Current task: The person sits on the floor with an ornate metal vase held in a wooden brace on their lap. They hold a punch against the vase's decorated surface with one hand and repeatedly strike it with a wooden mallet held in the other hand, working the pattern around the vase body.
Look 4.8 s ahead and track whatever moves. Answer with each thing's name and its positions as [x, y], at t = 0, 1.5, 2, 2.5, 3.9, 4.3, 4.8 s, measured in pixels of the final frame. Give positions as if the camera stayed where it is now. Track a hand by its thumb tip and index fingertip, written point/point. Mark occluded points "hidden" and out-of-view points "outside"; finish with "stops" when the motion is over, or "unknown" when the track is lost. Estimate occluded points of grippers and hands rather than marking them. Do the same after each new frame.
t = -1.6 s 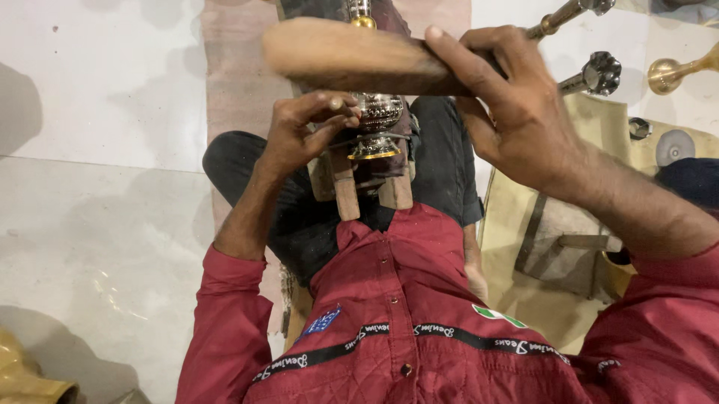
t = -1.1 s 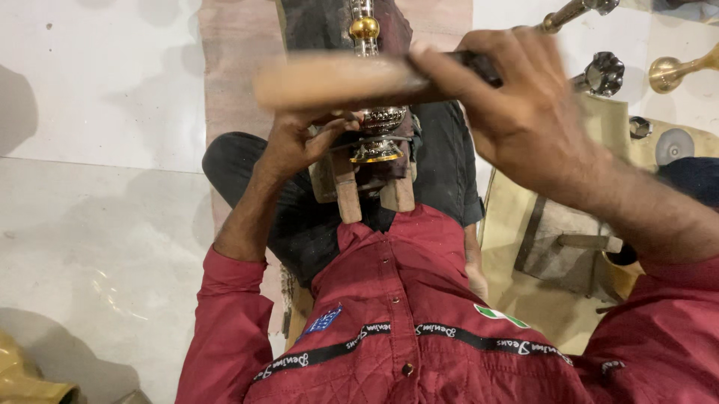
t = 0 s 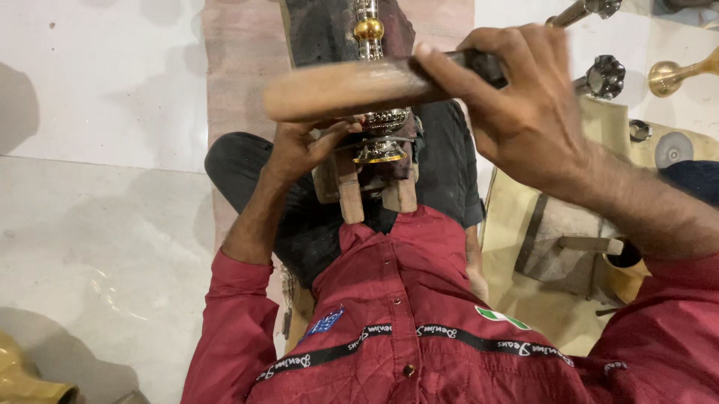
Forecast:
flat wooden mallet: [399, 82] [382, 193] [406, 155] [447, 152] [394, 61] [387, 65] [432, 118]
small engraving punch: hidden hidden hidden hidden [316, 43] [312, 40] [389, 92]
dark engraved metal vase with gold band: [371, 53] hidden hidden [356, 68] [360, 66] [362, 65] [366, 62]
right hand: [472, 84]/[428, 62] [393, 174]/[394, 159] [386, 171]/[399, 160] [439, 153]/[432, 149] [371, 133]/[383, 94] [377, 132]/[392, 101] [453, 152]/[462, 111]

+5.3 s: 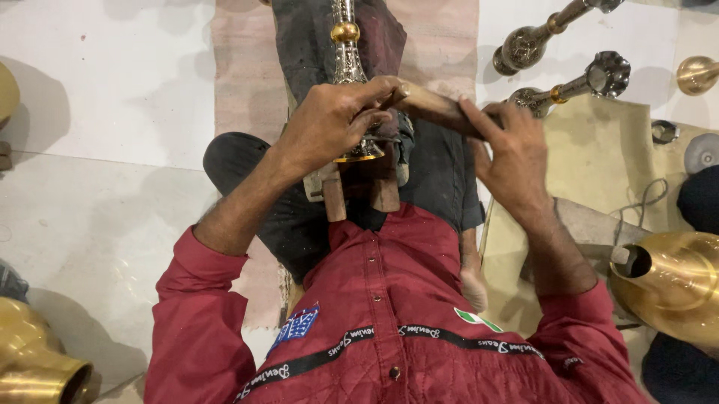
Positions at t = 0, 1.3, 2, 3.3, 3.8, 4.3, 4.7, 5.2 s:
flat wooden mallet: [444, 112] [513, 77] [509, 83] [513, 85] [516, 78] [501, 76] [461, 82] [459, 81]
right hand: [473, 142]/[466, 99] [491, 128]/[504, 74] [488, 127]/[513, 73] [502, 120]/[516, 73] [503, 114]/[518, 60] [498, 113]/[509, 65] [507, 108]/[491, 71] [510, 112]/[489, 72]

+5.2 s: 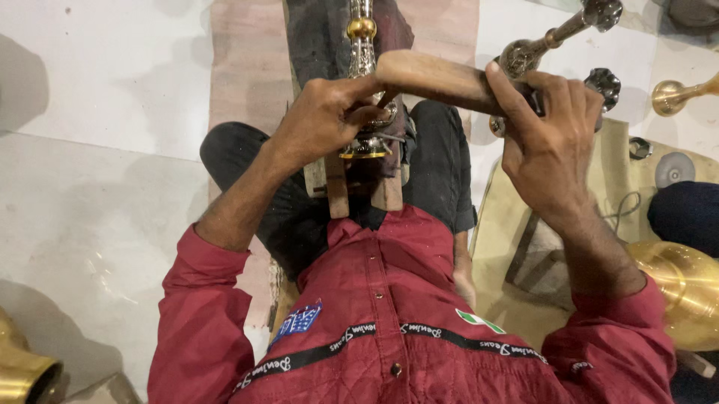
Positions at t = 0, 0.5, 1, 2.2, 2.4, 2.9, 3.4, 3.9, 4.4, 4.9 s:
flat wooden mallet: [466, 85] [462, 84] [461, 82] [463, 73] [463, 71] [465, 70] [462, 66] [463, 61] [451, 63] [445, 66]
small engraving punch: [384, 100] [382, 100] [378, 101] [372, 99] [370, 99] [366, 101] [363, 100] [361, 98] [358, 102] [356, 102]
left hand: [384, 114]/[395, 84] [379, 114]/[390, 80] [378, 114]/[383, 95] [368, 111]/[367, 100] [362, 114]/[370, 94] [359, 114]/[363, 97] [356, 113]/[363, 95] [355, 114]/[361, 97] [354, 114]/[358, 99] [352, 116]/[357, 102]
right hand: [512, 119]/[497, 79] [508, 114]/[492, 71] [506, 117]/[495, 69] [497, 102]/[470, 56] [503, 99]/[468, 53] [500, 88]/[466, 49] [496, 84]/[453, 51] [497, 86]/[454, 45] [494, 93]/[451, 45] [494, 90]/[445, 50]

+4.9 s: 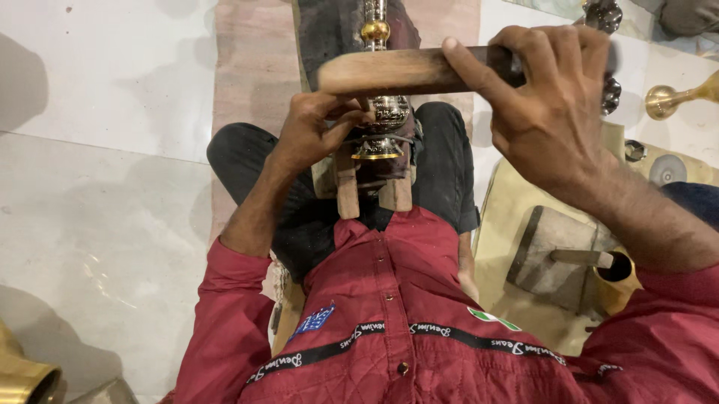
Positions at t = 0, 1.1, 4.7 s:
flat wooden mallet: [458, 68] [453, 89] hidden
small engraving punch: [363, 104] [302, 112] hidden
left hand: [359, 118]/[364, 104] [313, 116]/[305, 102] outside
right hand: [505, 93]/[460, 54] [451, 128]/[466, 89] [355, 52]/[350, 49]

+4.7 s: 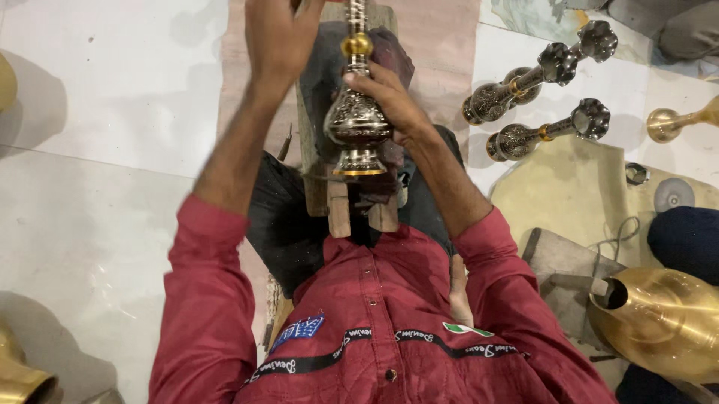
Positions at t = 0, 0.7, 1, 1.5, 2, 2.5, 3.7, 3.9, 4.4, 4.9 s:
flat wooden mallet: hidden hidden hidden hidden hidden hidden [435, 146] [461, 120] [465, 127] [490, 134]
small engraving punch: hidden [353, 187] [353, 212] [306, 186] [263, 161] [299, 132] [390, 132] stops
dark engraved metal vase with gold band: [357, 76] [392, 80] [397, 115] [360, 93] stops
left hand: outside [348, 193]/[350, 179] [350, 193]/[350, 185] [345, 169]/[337, 164] [269, 164]/[269, 158] [304, 131]/[297, 117] [383, 147]/[400, 121] [384, 148]/[400, 125] [380, 145]/[395, 115] [380, 144]/[395, 116]
right hand: [348, 78]/[345, 75] [376, 74]/[378, 56] [370, 110]/[377, 74] [338, 88]/[335, 83] [422, 95]/[426, 89] [414, 145]/[420, 134] [459, 176]/[455, 136] [476, 161]/[487, 124] [481, 159]/[490, 127] [485, 155]/[497, 130]

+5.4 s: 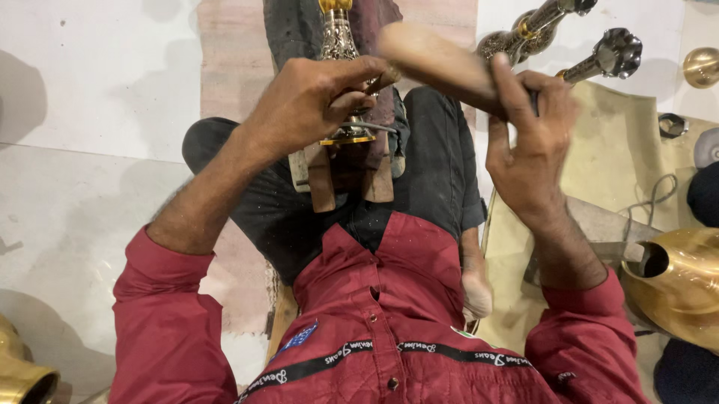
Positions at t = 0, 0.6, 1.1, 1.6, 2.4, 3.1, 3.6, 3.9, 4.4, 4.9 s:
flat wooden mallet: [463, 74] [468, 74] [459, 80] [465, 71] [437, 77] [442, 63] [443, 61] [476, 52] [461, 48] [409, 67]
small engraving punch: [380, 83] [378, 85] [372, 90] [374, 83] [365, 92] [368, 86] [364, 87] [367, 79] [361, 83] hidden
left hand: [372, 104]/[388, 70] [373, 106]/[389, 70] [369, 105]/[382, 74] [370, 99]/[382, 73] [367, 102]/[372, 82] [365, 99]/[370, 78] [364, 97]/[365, 82] [356, 98]/[365, 71] [353, 101]/[358, 78] [349, 104]/[353, 97]
right hand: [492, 113]/[502, 69] [494, 114]/[514, 66] [493, 111]/[494, 71] [499, 109]/[504, 62] [490, 105]/[487, 64] [495, 86]/[474, 50] [489, 86]/[473, 45] [487, 89]/[485, 32] [481, 91]/[465, 36] [476, 92]/[453, 37]

